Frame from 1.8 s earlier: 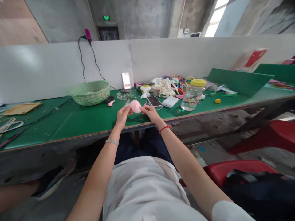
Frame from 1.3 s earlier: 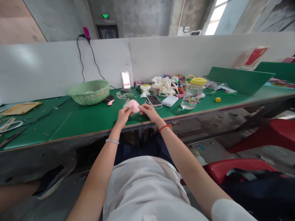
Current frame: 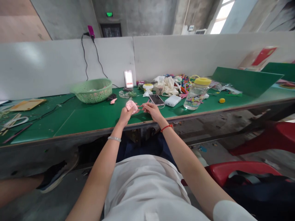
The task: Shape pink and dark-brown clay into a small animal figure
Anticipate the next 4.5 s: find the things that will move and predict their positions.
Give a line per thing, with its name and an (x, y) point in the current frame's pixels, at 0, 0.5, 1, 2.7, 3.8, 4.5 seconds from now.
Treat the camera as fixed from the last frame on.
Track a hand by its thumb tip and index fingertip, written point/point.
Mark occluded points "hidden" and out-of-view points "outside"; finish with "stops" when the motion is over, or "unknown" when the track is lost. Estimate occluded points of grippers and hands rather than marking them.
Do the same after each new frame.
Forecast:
pale pink molded clay piece: (132, 107) (132, 109) (131, 109) (138, 107) (138, 108) (141, 105)
left hand: (137, 105)/(137, 104) (137, 105)/(138, 107) (136, 104)/(137, 104) (137, 106)/(137, 109) (137, 107)/(135, 112) (137, 105)/(138, 109)
right hand: (142, 104)/(141, 107) (142, 104)/(142, 107) (141, 104)/(142, 109) (138, 106)/(139, 111) (138, 107)/(140, 113) (141, 103)/(143, 110)

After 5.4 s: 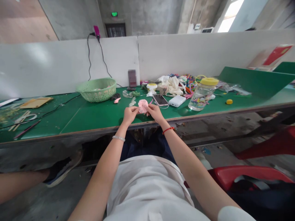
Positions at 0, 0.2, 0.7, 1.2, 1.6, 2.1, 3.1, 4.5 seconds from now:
pale pink molded clay piece: (143, 106) (142, 107) (142, 108) (141, 109) (140, 111) (140, 111) (138, 111) (139, 107)
left hand: (142, 108)/(141, 109) (139, 104)/(140, 107) (139, 105)/(139, 105) (140, 105)/(139, 106) (138, 105)/(138, 105) (139, 106)/(139, 105) (143, 107)/(143, 106) (138, 102)/(139, 104)
right hand: (143, 105)/(145, 110) (143, 105)/(144, 111) (142, 107)/(143, 112) (141, 109)/(143, 114) (140, 110)/(143, 114) (139, 111)/(141, 114) (139, 113)/(141, 115) (141, 107)/(143, 109)

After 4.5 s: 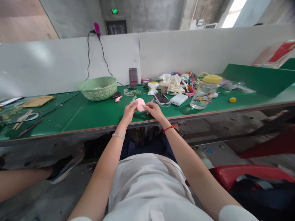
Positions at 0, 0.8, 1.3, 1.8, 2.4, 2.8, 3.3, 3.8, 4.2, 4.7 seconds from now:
pale pink molded clay piece: (140, 105) (141, 107) (142, 105) (133, 83) (132, 83) (133, 84) stops
left hand: (139, 101)/(140, 102) (139, 100)/(139, 104) (144, 104)/(142, 105) (132, 79)/(133, 84) (132, 80)/(132, 85) stops
right hand: (142, 105)/(144, 108) (144, 104)/(147, 111) (145, 101)/(147, 110) (139, 84)/(141, 81) (131, 82)/(139, 78) (131, 82)/(138, 78) (132, 82)/(138, 77) (134, 80)/(138, 78) (136, 80)/(139, 78) (132, 82)/(138, 78)

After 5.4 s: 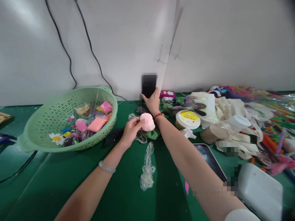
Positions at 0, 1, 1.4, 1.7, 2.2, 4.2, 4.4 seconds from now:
pale pink molded clay piece: (147, 122) (147, 122) (147, 122) (145, 120) (156, 129) (183, 128) (176, 137)
left hand: (149, 120)/(147, 121) (148, 120)/(146, 120) (148, 120)/(146, 120) (146, 119)/(143, 118) (160, 131)/(155, 130) (161, 117)/(157, 114) (178, 121)/(156, 134)
right hand: (143, 94)/(155, 86) (149, 89)/(154, 86) (167, 74)/(161, 85) (164, 96)/(161, 104) (155, 138)/(159, 136) (192, 128)/(190, 127) (186, 144)/(183, 139)

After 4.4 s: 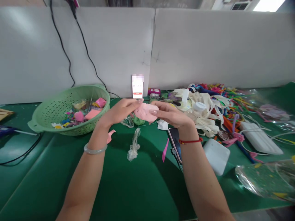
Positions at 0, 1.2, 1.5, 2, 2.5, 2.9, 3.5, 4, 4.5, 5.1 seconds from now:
pale pink molded clay piece: (147, 112) (144, 104) (141, 108) (140, 108) (141, 108) (142, 107) (143, 108) (141, 109) (143, 107) (143, 107)
left hand: (147, 100)/(136, 113) (143, 101)/(144, 105) (142, 98)/(142, 105) (140, 98)/(137, 105) (146, 100)/(136, 109) (143, 95)/(138, 107) (147, 103)/(136, 109) (146, 100)/(136, 108) (140, 92)/(139, 106) (142, 96)/(138, 108)
right hand: (149, 112)/(152, 114) (148, 97)/(147, 100) (145, 99)/(143, 103) (146, 102)/(145, 107) (147, 101)/(147, 107) (149, 100)/(147, 103) (148, 101)/(147, 104) (147, 102)/(145, 105) (149, 99)/(147, 106) (149, 99)/(146, 103)

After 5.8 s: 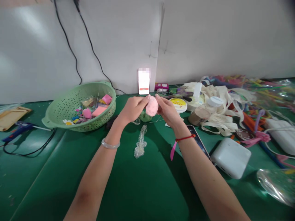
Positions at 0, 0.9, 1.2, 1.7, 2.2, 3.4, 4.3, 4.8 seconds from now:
pale pink molded clay piece: (152, 106) (152, 108) (151, 109) (150, 111) (149, 111) (145, 100) (145, 93) (142, 92)
left hand: (154, 95)/(140, 109) (152, 94)/(145, 110) (153, 96)/(145, 111) (150, 95)/(143, 110) (149, 96)/(142, 110) (150, 104)/(147, 96) (152, 97)/(146, 92) (149, 94)/(142, 92)
right hand: (155, 94)/(155, 105) (153, 94)/(158, 106) (152, 95)/(155, 106) (150, 97)/(152, 107) (149, 98)/(153, 108) (151, 96)/(146, 91) (149, 98)/(149, 83) (148, 99)/(147, 83)

